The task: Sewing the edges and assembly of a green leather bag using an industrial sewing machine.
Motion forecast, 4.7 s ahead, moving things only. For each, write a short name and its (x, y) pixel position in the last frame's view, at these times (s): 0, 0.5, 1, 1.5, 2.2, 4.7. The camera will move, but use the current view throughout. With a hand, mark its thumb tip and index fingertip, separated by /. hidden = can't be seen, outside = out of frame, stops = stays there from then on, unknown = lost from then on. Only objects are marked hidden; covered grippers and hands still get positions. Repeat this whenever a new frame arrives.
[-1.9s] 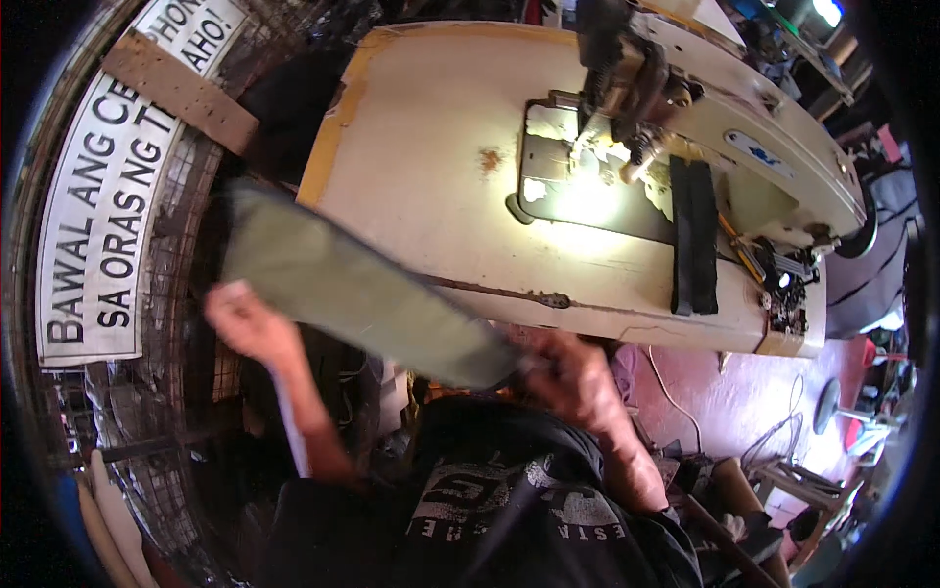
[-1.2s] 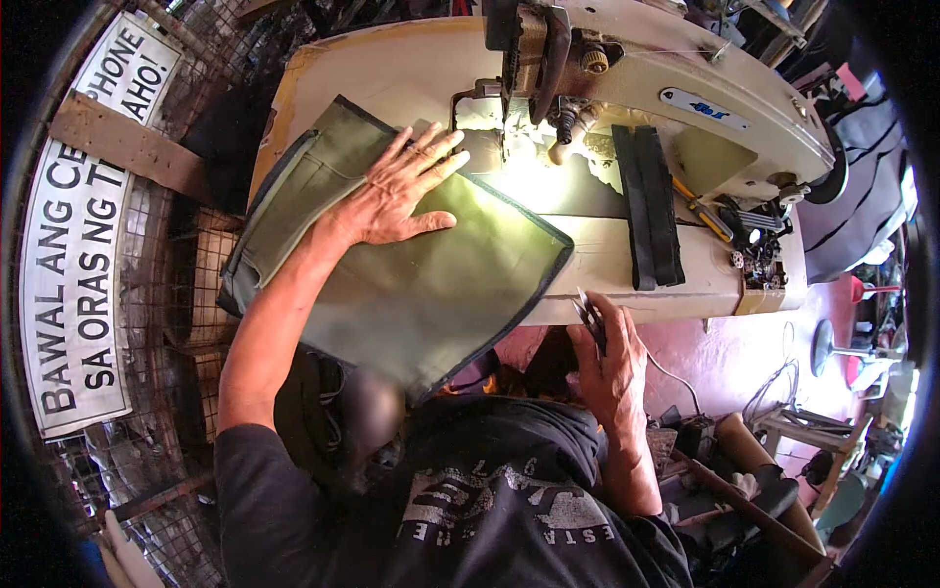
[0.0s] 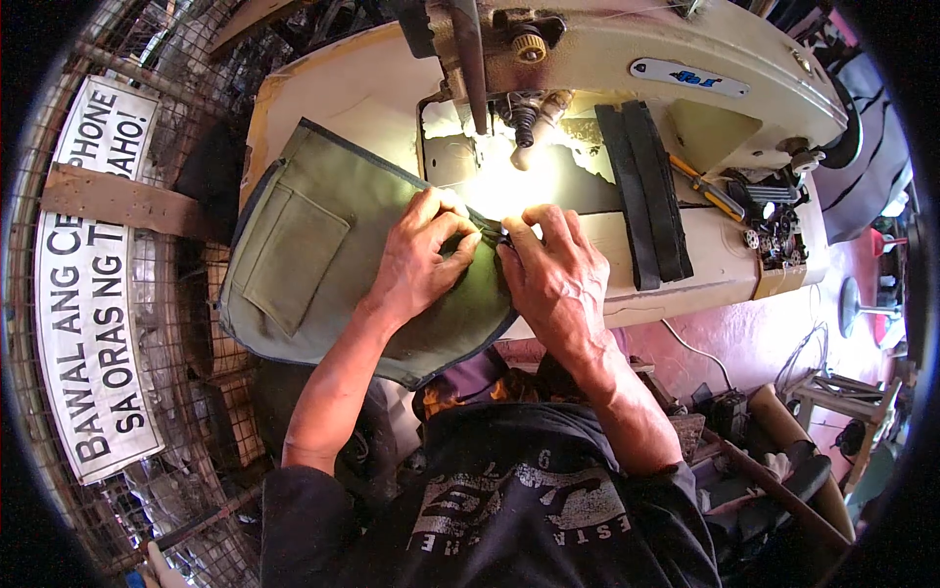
olive green bag with black trim: (367, 257) (368, 257) (373, 255) (380, 256) (379, 255) (331, 200)
small thread snips: (502, 235) (503, 232) (572, 288) (557, 268) (551, 265) (714, 250)
left hand: (475, 238)/(467, 232) (475, 237)/(471, 228) (522, 266)/(521, 254) (520, 255)/(518, 251) (522, 266)/(522, 260) (270, 234)/(263, 192)
right hand: (515, 252)/(514, 225) (514, 249)/(518, 224) (566, 297)/(580, 266) (554, 285)/(562, 257) (560, 284)/(550, 258) (663, 292)/(666, 267)

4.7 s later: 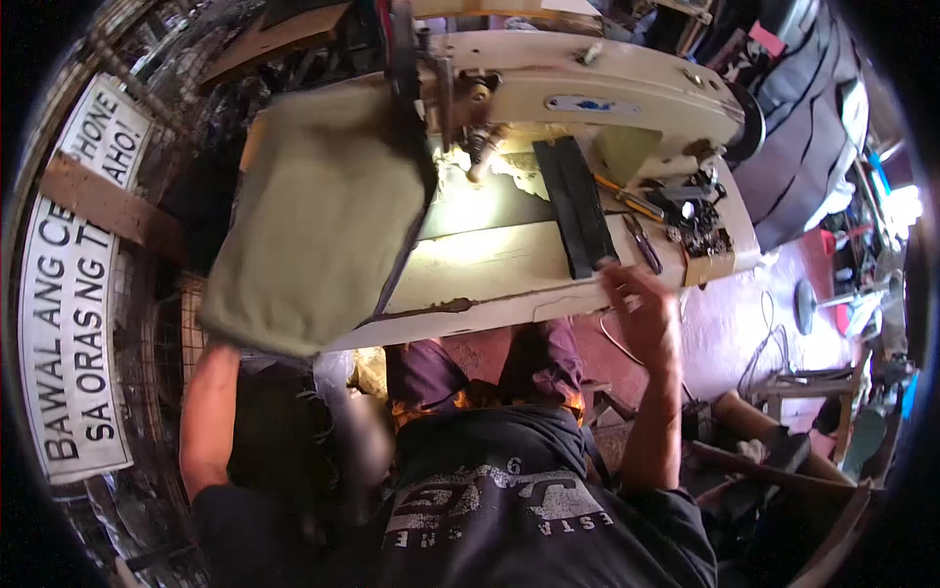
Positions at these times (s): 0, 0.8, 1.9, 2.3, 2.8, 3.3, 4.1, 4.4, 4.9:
olive green bag with black trim: (323, 218) (308, 217) (350, 164) (351, 160) (346, 160) (331, 155) (346, 165) stops
small thread snips: (643, 244) (688, 242) (477, 250) (456, 242) (533, 241) (527, 245) (447, 236) (432, 241) (418, 238)
left hand: (273, 237)/(269, 201) (347, 291)/(339, 264) (423, 241)/(423, 231) (430, 248)/(428, 240) (420, 271)/(412, 266) (431, 221)/(427, 204) (389, 228)/(395, 220) (386, 232)/(389, 221) (398, 237)/(389, 220)
right hand: (603, 282)/(605, 263) (696, 261)/(700, 245) (475, 264)/(482, 238) (454, 252)/(457, 229) (523, 250)/(532, 222) (527, 252)/(531, 222) (428, 247)/(439, 223) (432, 257)/(438, 223) (419, 258)/(420, 223)

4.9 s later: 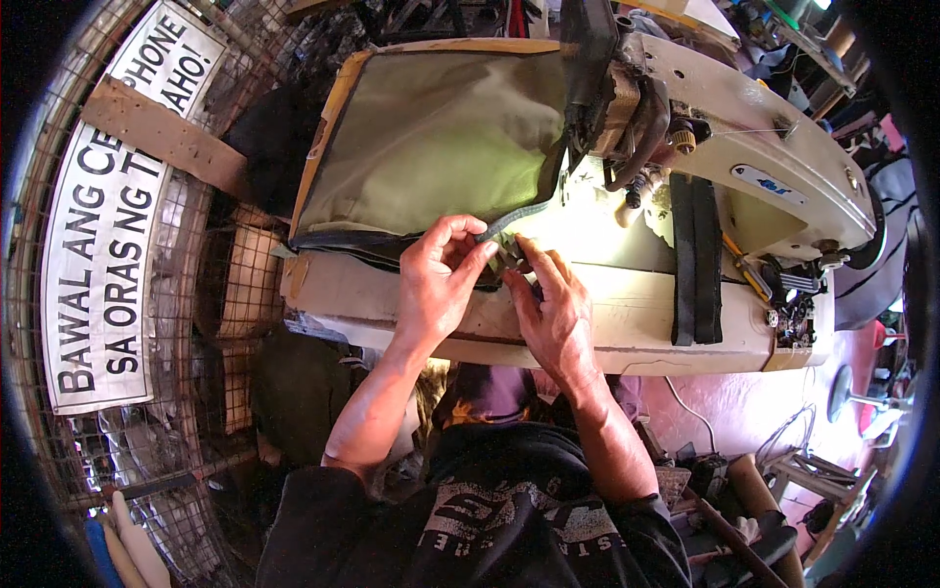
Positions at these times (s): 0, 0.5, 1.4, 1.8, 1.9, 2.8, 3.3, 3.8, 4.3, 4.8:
small thread snips: (519, 259) (525, 272) (522, 255) (528, 258) (525, 258) (516, 266) (500, 250) (513, 245) (526, 241) (525, 301)
left hand: (492, 245)/(484, 222) (458, 246)/(456, 223) (467, 257)/(467, 241) (481, 252)/(486, 247) (481, 258)/(482, 253) (461, 261)/(466, 254) (464, 259)/(467, 246) (448, 257)/(453, 244) (449, 263)/(454, 254) (455, 278)/(462, 271)
right hand: (512, 276)/(522, 235) (513, 281)/(521, 242) (503, 265)/(509, 222) (505, 268)/(510, 228) (504, 267)/(509, 227) (494, 272)/(496, 232) (485, 263)/(485, 221) (467, 256)/(461, 214) (505, 254)/(510, 209) (522, 313)/(530, 280)

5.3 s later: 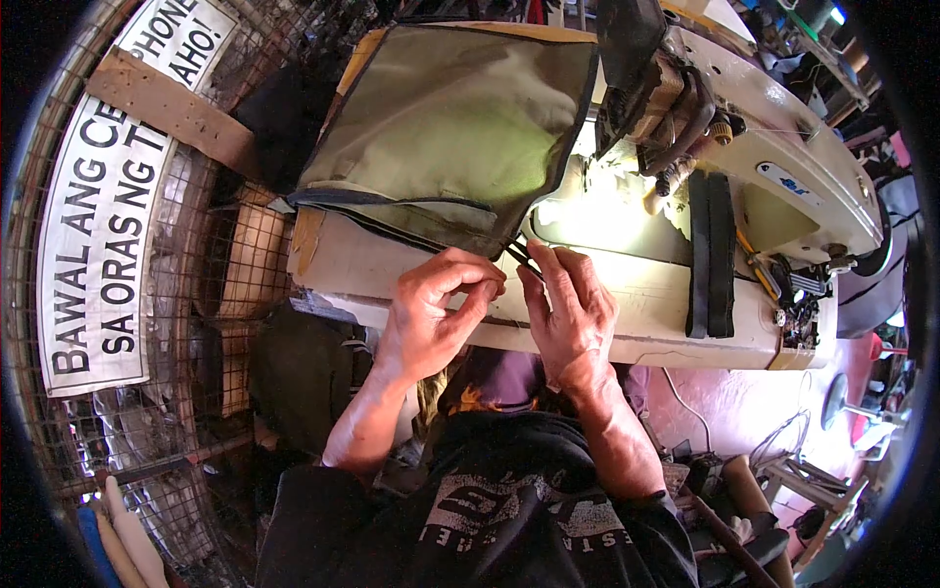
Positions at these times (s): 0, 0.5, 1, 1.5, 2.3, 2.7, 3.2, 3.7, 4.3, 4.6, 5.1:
olive green bag with black trim: (452, 129) (454, 134) (454, 134) (436, 152) (439, 153) (425, 165) (420, 175) (424, 162) (433, 158) (413, 172) (407, 178)
small thread snips: (527, 262) (676, 295) (757, 317) (755, 314) stops
left hand: (487, 285)/(498, 280) (497, 323)/(500, 324) (451, 213)/(458, 187) (521, 236)/(502, 185) (519, 246)/(515, 234) (522, 222)/(535, 196) (299, 217)/(280, 196) (422, 216)/(417, 199) (427, 164)/(405, 173) (364, 136)/(359, 141) (363, 155)/(358, 133)
right hand: (529, 276)/(536, 243) (523, 313)/(516, 284) (757, 313)/(766, 294) (701, 307)/(711, 283) (538, 306)/(561, 245) (546, 305)/(562, 245) (549, 292)/(562, 240) (562, 299)/(570, 264) (434, 431)/(414, 403) (480, 309)/(482, 255) (477, 316)/(480, 265)

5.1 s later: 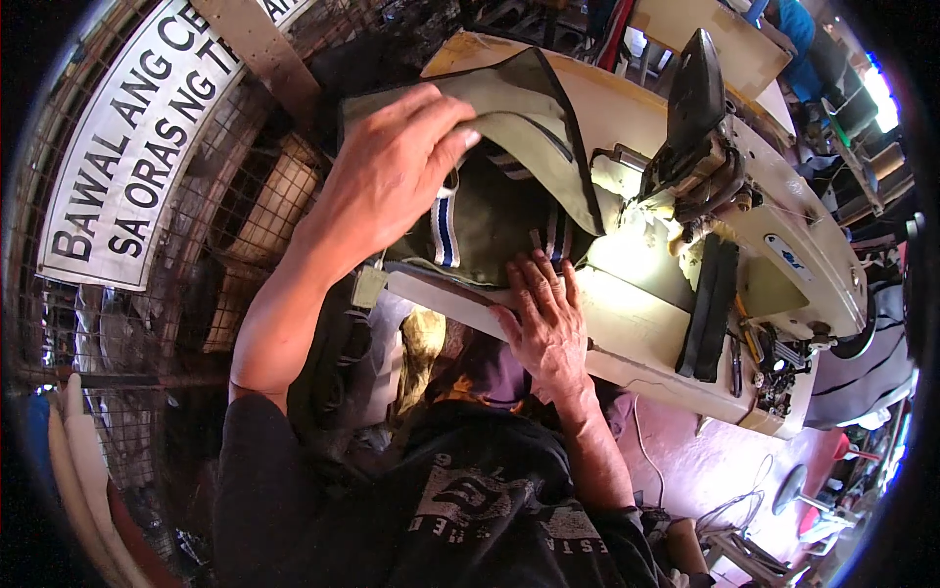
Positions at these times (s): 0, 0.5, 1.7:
left hand: (468, 135)/(465, 116) (461, 192)/(465, 171) (623, 304)/(619, 188)
right hand: (498, 310)/(515, 264) (423, 269)/(420, 258) (575, 419)/(611, 432)

